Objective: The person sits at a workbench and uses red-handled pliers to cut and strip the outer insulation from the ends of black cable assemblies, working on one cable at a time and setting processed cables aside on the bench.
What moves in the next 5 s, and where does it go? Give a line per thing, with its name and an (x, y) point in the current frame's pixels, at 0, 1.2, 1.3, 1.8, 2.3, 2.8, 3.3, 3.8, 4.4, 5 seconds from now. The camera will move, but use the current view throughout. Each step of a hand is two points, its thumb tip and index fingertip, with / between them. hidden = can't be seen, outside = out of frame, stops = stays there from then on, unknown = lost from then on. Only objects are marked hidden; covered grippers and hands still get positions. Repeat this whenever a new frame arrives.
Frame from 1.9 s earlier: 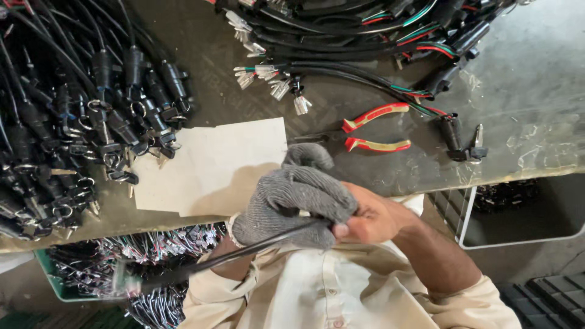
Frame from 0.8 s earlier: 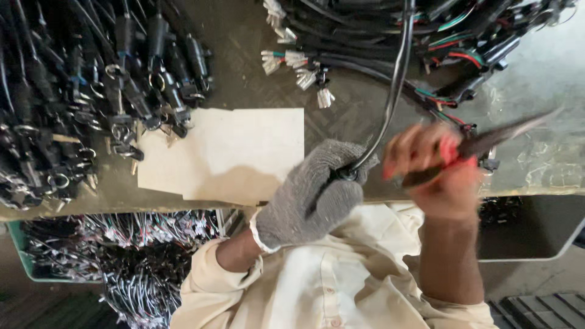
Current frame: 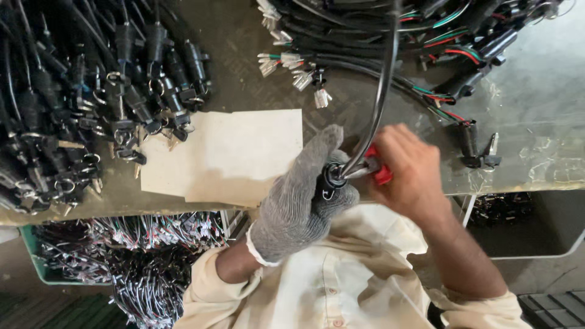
red-handled pliers: (373, 166) (369, 171) (366, 169) (357, 150) (380, 134) stops
black cable with key switch: (381, 101) (412, 104) (418, 113) (387, 113) hidden hidden hidden hidden hidden hidden
black cable with key switch: hidden hidden hidden hidden (416, 36) (510, 77) (474, 162) (323, 185) (393, 232) (350, 92)
left hand: (352, 199)/(335, 139) (352, 190)/(346, 137) (355, 200)/(352, 144) (320, 176)/(313, 128) (254, 131)/(210, 85) (382, 195)/(377, 132) (349, 162)/(360, 138) (312, 165)/(316, 131) (412, 260)/(417, 237) (321, 168)/(351, 148)
right hand: (362, 172)/(374, 152) (350, 173)/(364, 155) (344, 163)/(365, 155) (340, 158)/(360, 133) (409, 62)/(419, 44) (528, 101)/(472, 106) (473, 197)/(425, 192) (335, 204)/(342, 191) (510, 298)/(441, 261) (411, 123)/(389, 85)

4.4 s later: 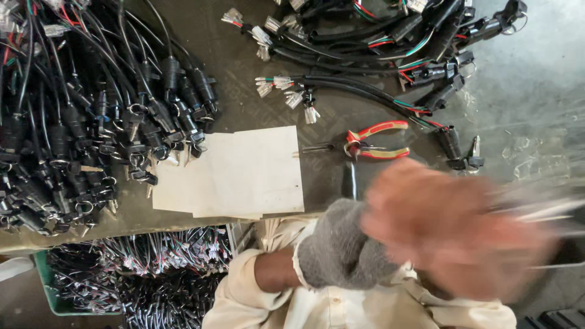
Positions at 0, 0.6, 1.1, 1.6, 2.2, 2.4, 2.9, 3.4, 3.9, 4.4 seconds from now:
red-handled pliers: (362, 143) (362, 143) (362, 143) (362, 143) (362, 143) (362, 143) (362, 143) (376, 138) (363, 172) (363, 171)
black cable with key switch: (375, 224) (330, 105) (248, 168) (255, 155) (253, 147) (272, 191) (309, 112) (331, 97) (400, 128) (371, 112)
left hand: (400, 254)/(404, 233) (310, 172)/(337, 154) (326, 180)/(313, 159) (323, 176)/(306, 148) (343, 201)/(347, 163) (343, 227)/(353, 201) (344, 182)/(347, 149) (321, 174)/(326, 159) (338, 191)/(345, 161) (343, 200)/(327, 142)
right hand: (461, 259)/(411, 241) (385, 127)/(366, 97) (338, 175)/(335, 148) (335, 179)/(329, 152) (338, 186)/(318, 177) (352, 222)/(319, 198) (353, 187)/(363, 156) (364, 159)/(383, 137) (346, 172)/(359, 153) (358, 177)/(360, 154)

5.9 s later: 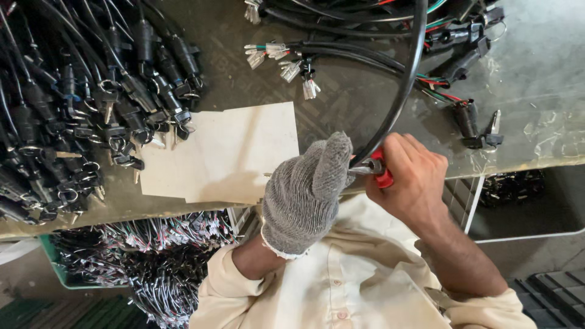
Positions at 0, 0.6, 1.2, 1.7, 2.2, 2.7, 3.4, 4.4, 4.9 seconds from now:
red-handled pliers: (376, 168) (373, 187) (367, 126) stops
black cable with key switch: (402, 96) (408, 146) (224, 97) (70, 57) stops
black cable with key switch: (366, 51) (366, 51) (373, 50) (450, 18) (541, 61) (466, 156) (302, 268) (443, 253) (328, 98)
left hand: (333, 174)/(336, 137) (349, 237)/(352, 173) (183, 102)/(62, 91) (328, 170)/(316, 135) (353, 181)/(335, 133) (362, 195)/(358, 161) (350, 174)/(358, 151) (402, 256)/(406, 248) (313, 161)/(332, 143)
right hand: (370, 173)/(381, 154) (355, 190)/(359, 165) (385, 85)/(409, 63) (439, 43)/(456, 27) (539, 46)/(492, 63) (478, 175)/(412, 200) (325, 273)/(317, 256) outside/(561, 228) (367, 161)/(345, 106)

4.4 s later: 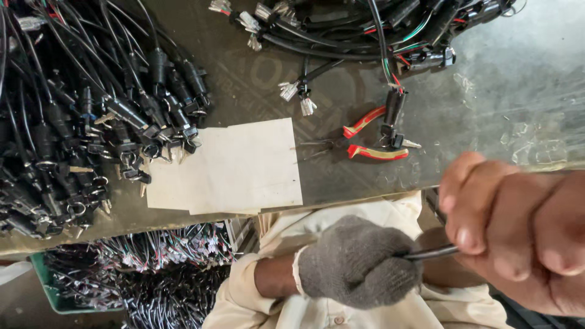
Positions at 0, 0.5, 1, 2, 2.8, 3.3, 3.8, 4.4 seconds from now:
red-handled pliers: (356, 141) (356, 141) (356, 141) (356, 141) (375, 147) (384, 162) (371, 163) (365, 173)
black cable with key switch: (434, 253) (325, 113) (249, 153) (257, 152) (240, 86) (392, 96) (395, 121) (372, 102)
left hand: (399, 260)/(402, 253) (312, 171)/(329, 155) (325, 176)/(307, 142) (350, 198)/(356, 160) (293, 160)/(299, 133) (333, 196)/(344, 156) (343, 227)/(334, 157) (330, 186)/(323, 152)
right hand: outside/(525, 215) (361, 169)/(340, 121) (337, 174)/(340, 144) (348, 184)/(327, 172) (352, 182)/(373, 127) (357, 169)/(365, 149) (340, 167)/(362, 149) (357, 179)/(369, 162)

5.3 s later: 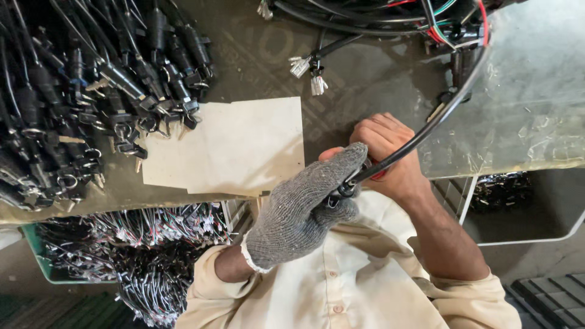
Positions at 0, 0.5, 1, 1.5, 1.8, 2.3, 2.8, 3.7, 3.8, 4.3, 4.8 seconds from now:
red-handled pliers: (373, 169) (355, 140) (378, 104) stops
black cable with key switch: (425, 131) (368, 75) hidden hidden hidden hidden hidden hidden hidden hidden hidden
black cable with key switch: (431, 18) (430, 10) (429, 2) (353, 121) (428, 123) (292, 197) (404, 193) (243, 20) (263, 16) outside outside
left hand: (343, 203)/(357, 155) (315, 157)/(292, 104) (320, 126)/(277, 76) (373, 215)/(342, 187) (334, 170)/(347, 154) (182, 129)/(246, 97) (389, 197)/(406, 182) (384, 41)/(375, 2) (382, 58)/(377, 13) (381, 67)/(347, 0) (379, 98)/(371, 24)
right hand: (329, 162)/(359, 147) (337, 153)/(360, 122) (450, 61)/(469, 48) (396, 146)/(357, 114) (422, 153)/(384, 167) (313, 203)/(320, 193) unknown

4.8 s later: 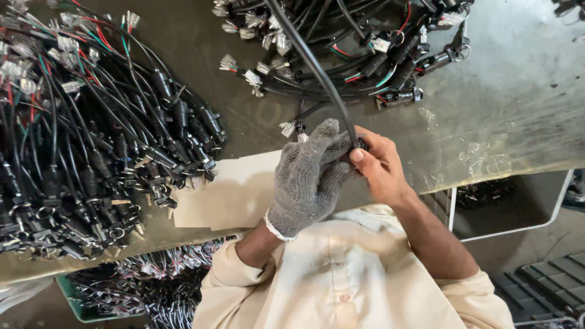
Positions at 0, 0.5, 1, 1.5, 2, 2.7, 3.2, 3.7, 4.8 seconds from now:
red-handled pliers: (348, 161) (348, 161) (348, 161) (343, 159) (356, 155) (348, 164) (350, 166) (351, 176) (345, 182)
black cable with key switch: (324, 82) (284, 122) (308, 92) (301, 96) (384, 123) (378, 127) (364, 127) (370, 119) (365, 119)
left hand: (345, 165)/(331, 130) (336, 187)/(340, 159) (334, 158)/(338, 148) (299, 153)/(300, 135) (338, 191)/(335, 160) (340, 200)/(331, 152) (336, 201)/(320, 145) (338, 187)/(318, 145) (322, 186)/(316, 146)
right hand: (350, 154)/(339, 150) (330, 175)/(311, 164) (336, 158)/(329, 147) (340, 171)/(353, 144) (363, 164)/(351, 141) (344, 171)/(343, 155) (336, 172)/(345, 156) (347, 179)/(350, 161) (334, 191)/(348, 172)

